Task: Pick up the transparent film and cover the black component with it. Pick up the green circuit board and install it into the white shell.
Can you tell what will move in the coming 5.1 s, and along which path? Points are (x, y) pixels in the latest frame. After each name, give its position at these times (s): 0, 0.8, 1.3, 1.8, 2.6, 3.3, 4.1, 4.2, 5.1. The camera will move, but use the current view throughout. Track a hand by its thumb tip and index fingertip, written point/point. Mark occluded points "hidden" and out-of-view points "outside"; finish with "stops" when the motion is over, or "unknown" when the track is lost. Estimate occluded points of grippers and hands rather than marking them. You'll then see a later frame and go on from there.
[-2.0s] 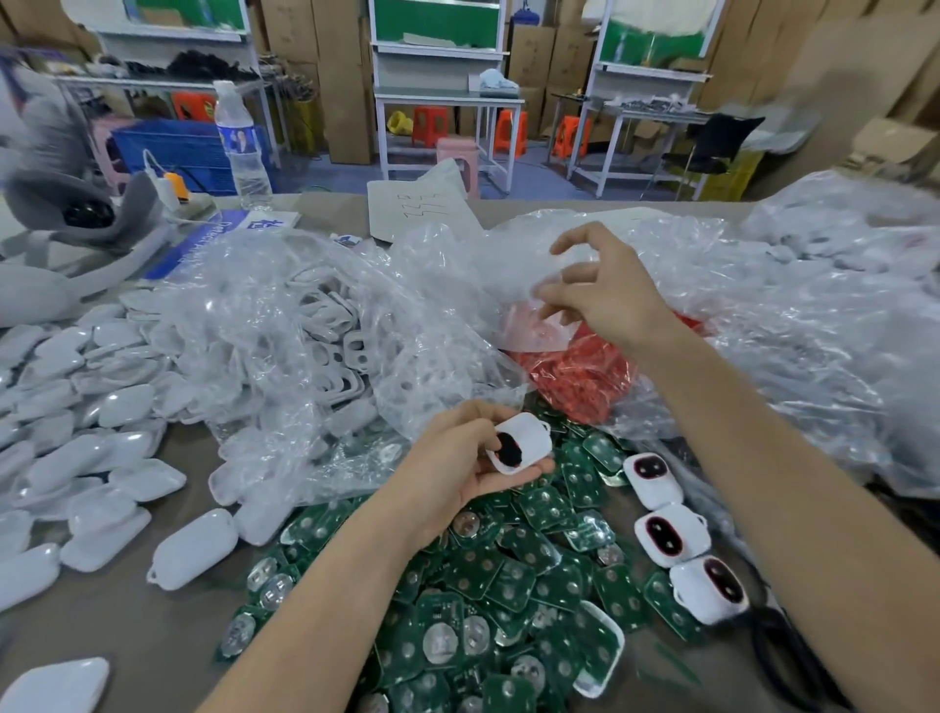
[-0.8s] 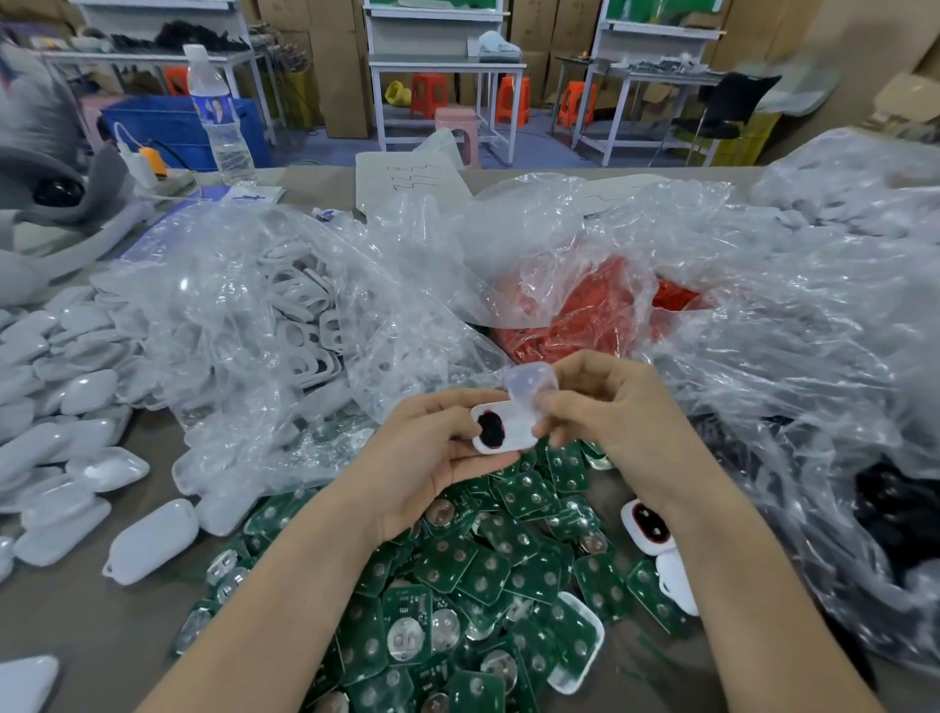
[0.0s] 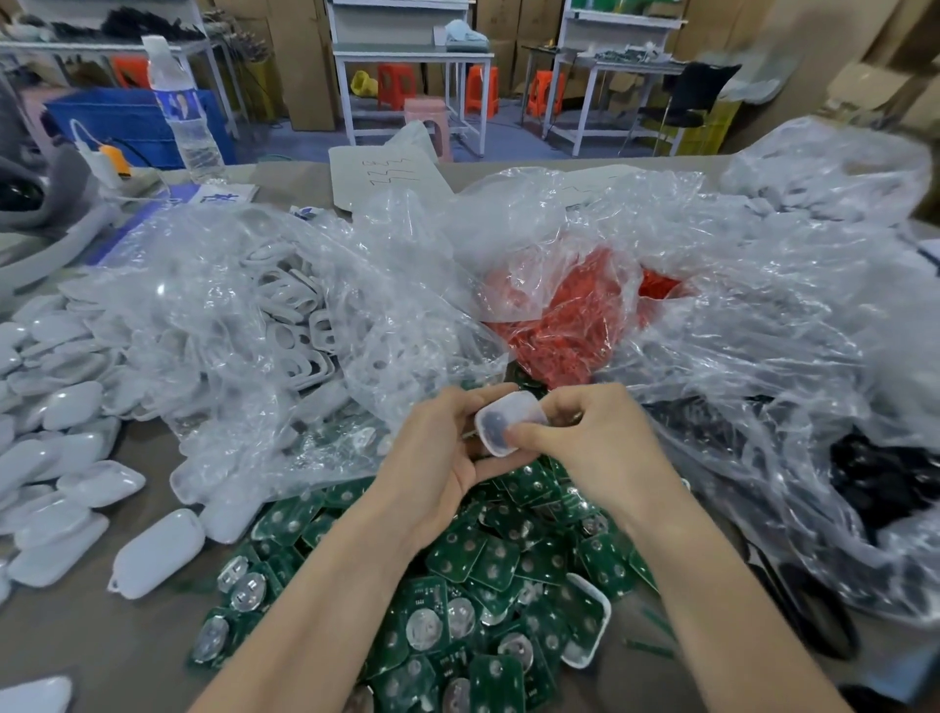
white shell with black oval insert: (511, 422) (509, 421) (491, 403) (486, 412) (494, 415) (495, 417) (495, 416) (494, 419) (488, 424)
transparent film: (508, 422) (508, 421) (488, 403) (484, 412) (492, 415) (494, 419) (495, 418) (494, 420) (485, 421)
green circuit board: hidden hidden hidden (528, 386) (563, 406) (585, 367) (548, 409) (546, 411) (515, 426)
left hand: (486, 402)/(522, 392) (504, 427)/(528, 394) (482, 407)/(501, 378) (474, 392)/(503, 386) (486, 406)/(511, 391) (481, 396)/(511, 392) (493, 409)/(498, 390) (494, 412)/(495, 390) (484, 388)/(510, 401)
right hand: (498, 428)/(518, 438) (520, 410)/(525, 402) (523, 506)/(527, 467) (537, 392)/(528, 373) (569, 407)/(575, 386) (591, 373)/(608, 369) (551, 397)/(549, 386) (552, 401)/(546, 388) (517, 425)/(515, 394)

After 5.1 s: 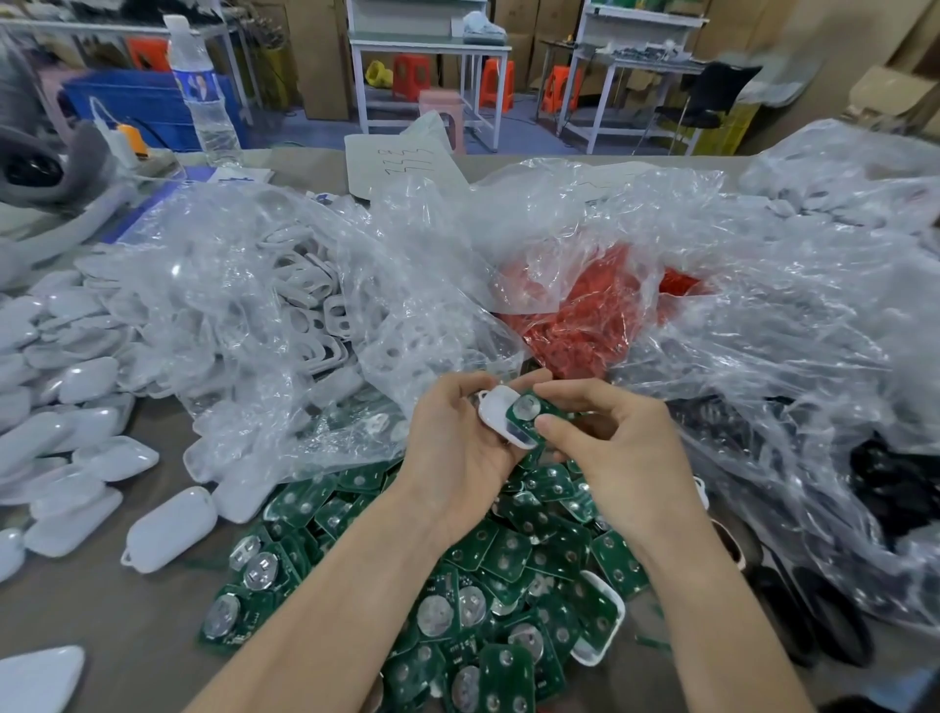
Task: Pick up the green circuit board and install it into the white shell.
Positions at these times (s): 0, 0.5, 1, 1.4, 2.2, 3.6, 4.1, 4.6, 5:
white shell with black oval insert: (504, 415) (507, 411) (509, 412) (522, 421) (554, 400) (541, 405) (548, 395) (559, 404) (554, 421)
green circuit board: (530, 418) (531, 410) (517, 409) (528, 406) (554, 398) (541, 405) (548, 393) (559, 404) (554, 420)
left hand: (501, 378)/(529, 391) (499, 386)/(495, 379) (503, 391)/(505, 376) (529, 404)/(521, 374) (531, 392)/(556, 370) (536, 410)/(540, 396) (537, 402)/(534, 393) (555, 417)/(556, 390) (555, 413)/(555, 403)
right hand: (532, 417)/(532, 385) (529, 430)/(530, 384) (514, 433)/(514, 393) (515, 421)/(530, 406) (561, 402)/(561, 373) (547, 403)/(542, 382) (540, 403)/(549, 371) (555, 410)/(550, 389) (548, 434)/(543, 406)

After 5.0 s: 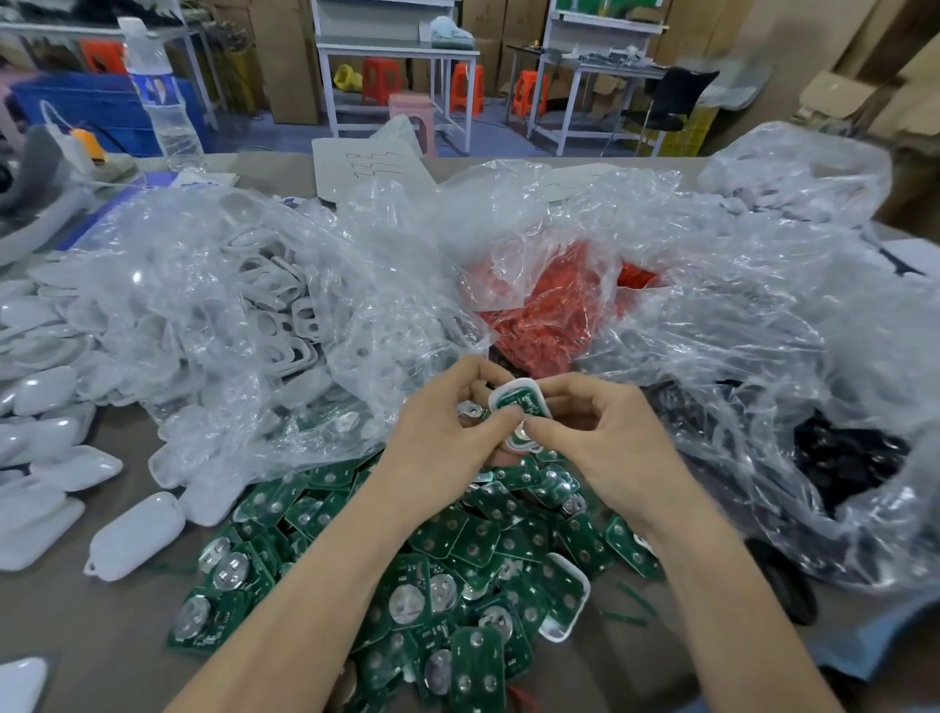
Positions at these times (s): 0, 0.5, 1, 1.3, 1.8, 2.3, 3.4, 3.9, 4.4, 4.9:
white shell with black oval insert: (520, 412) (520, 412) (521, 400) (530, 391) (545, 393) (535, 401) (540, 406) (538, 403) (543, 390) (538, 386)
left hand: (520, 404)/(520, 394) (513, 403)/(507, 406) (518, 393)/(516, 374) (516, 393)/(518, 362) (532, 400)/(540, 361) (533, 405)/(540, 386) (517, 388)/(537, 406) (533, 376)/(532, 409) (537, 382)/(547, 389) (532, 404)/(549, 338)
right hand: (515, 424)/(508, 397) (514, 420)/(513, 404) (535, 423)/(532, 402) (554, 406)/(551, 389) (545, 404)/(539, 401) (539, 408)/(533, 405) (535, 414)/(532, 411) (528, 413)/(529, 412) (535, 403)/(537, 403) (555, 400)/(545, 391)

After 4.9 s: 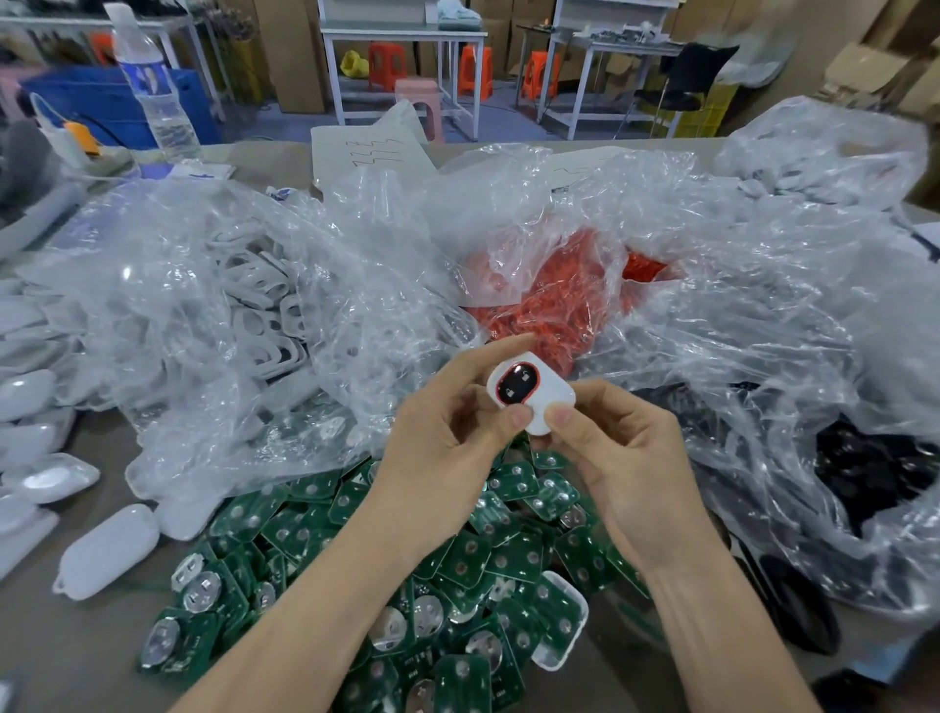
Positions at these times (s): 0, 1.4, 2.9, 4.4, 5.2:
white shell with black oval insert: (530, 393) (505, 425) (533, 399) (530, 428) (527, 434)
green circuit board: hidden (505, 427) hidden (530, 427) (570, 407)
left hand: (526, 411)/(542, 341) (498, 413)/(495, 419) (512, 400)/(512, 352) (505, 438)/(530, 390) (520, 434)/(532, 395)
right hand: (549, 409)/(538, 399) (499, 438)/(505, 423) (516, 433)/(534, 393) (538, 445)/(541, 406) (560, 424)/(591, 406)

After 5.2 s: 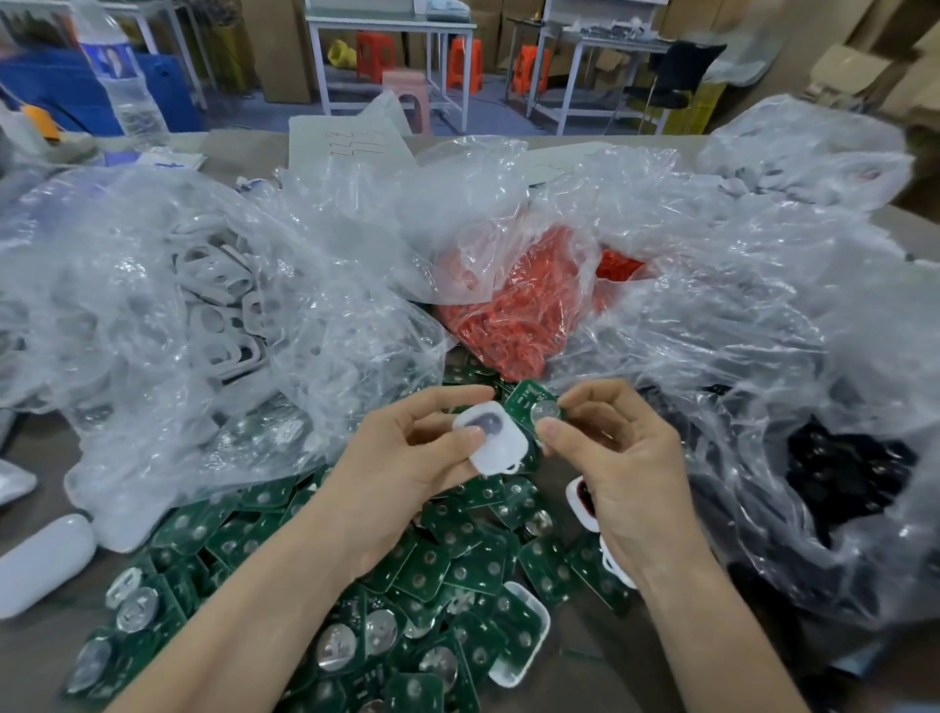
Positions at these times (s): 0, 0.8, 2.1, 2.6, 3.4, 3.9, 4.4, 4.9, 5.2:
white shell with black oval insert: (492, 438) (479, 441) (488, 441) (483, 429) (515, 481) (519, 494) (519, 497) (510, 469) (501, 437)
transparent film: (491, 437) (478, 440) (486, 440) (480, 427) (488, 466) hidden hidden hidden hidden
green circuit board: (536, 410) (543, 410) hidden (585, 380) (512, 455) (518, 487) (519, 494) (508, 466) (501, 437)
left hand: (484, 438)/(498, 397) (477, 427)/(494, 402) (480, 427)/(481, 436) (480, 441)/(489, 410) (504, 502)/(543, 463) (499, 508)/(551, 468) (502, 485)/(543, 462) (479, 462)/(512, 455) (479, 428)/(508, 412)
right hand: (526, 428)/(556, 410) (551, 428)/(565, 401) (490, 434)/(495, 443) (576, 409)/(572, 339) (508, 436)/(495, 428) (503, 460)/(494, 458) (498, 471)/(498, 457) (502, 465)/(502, 411) (502, 455)/(507, 438)

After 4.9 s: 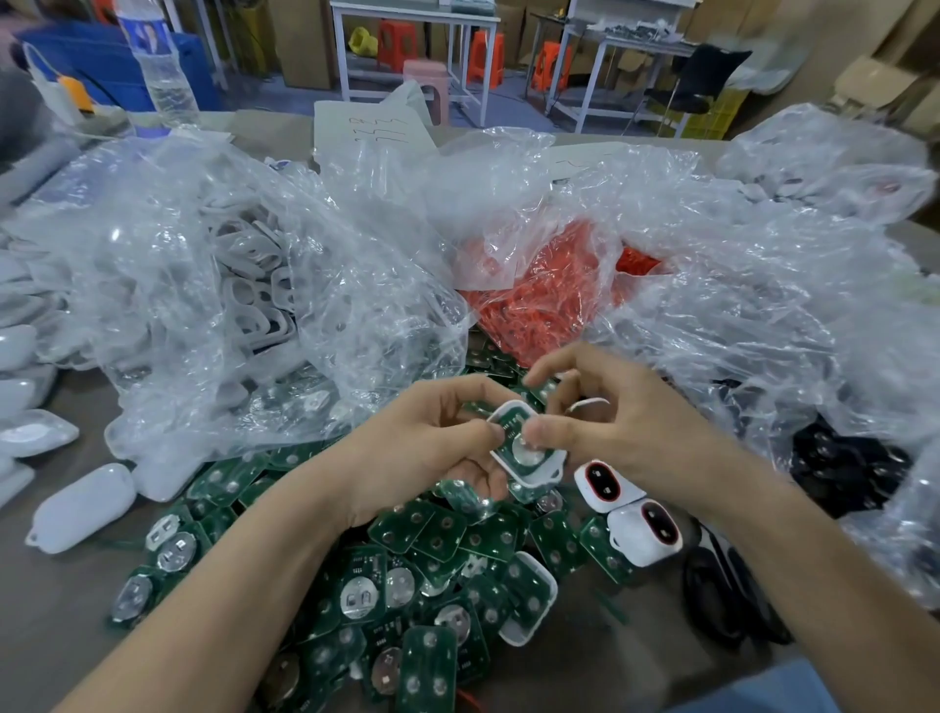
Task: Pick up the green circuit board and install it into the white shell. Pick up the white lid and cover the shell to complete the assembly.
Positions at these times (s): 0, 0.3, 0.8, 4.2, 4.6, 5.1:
white shell with black oval insert: (526, 444) (519, 414) (517, 389) (460, 382) stops
green circuit board: (524, 441) (519, 414) (517, 388) (458, 379) stops
white device with red-rimmed black face: hidden hidden hidden (596, 380) (678, 406) (673, 408)
left hand: (495, 437)/(528, 432) (497, 405)/(526, 392) (500, 391)/(496, 395) (445, 369)/(467, 363) (454, 369)/(474, 364) (469, 376)/(479, 363)
right hand: (521, 437)/(522, 389) (520, 430)/(524, 415) (510, 397)/(521, 386) (587, 377)/(571, 356) (669, 401)/(665, 387) (651, 397)/(662, 390)

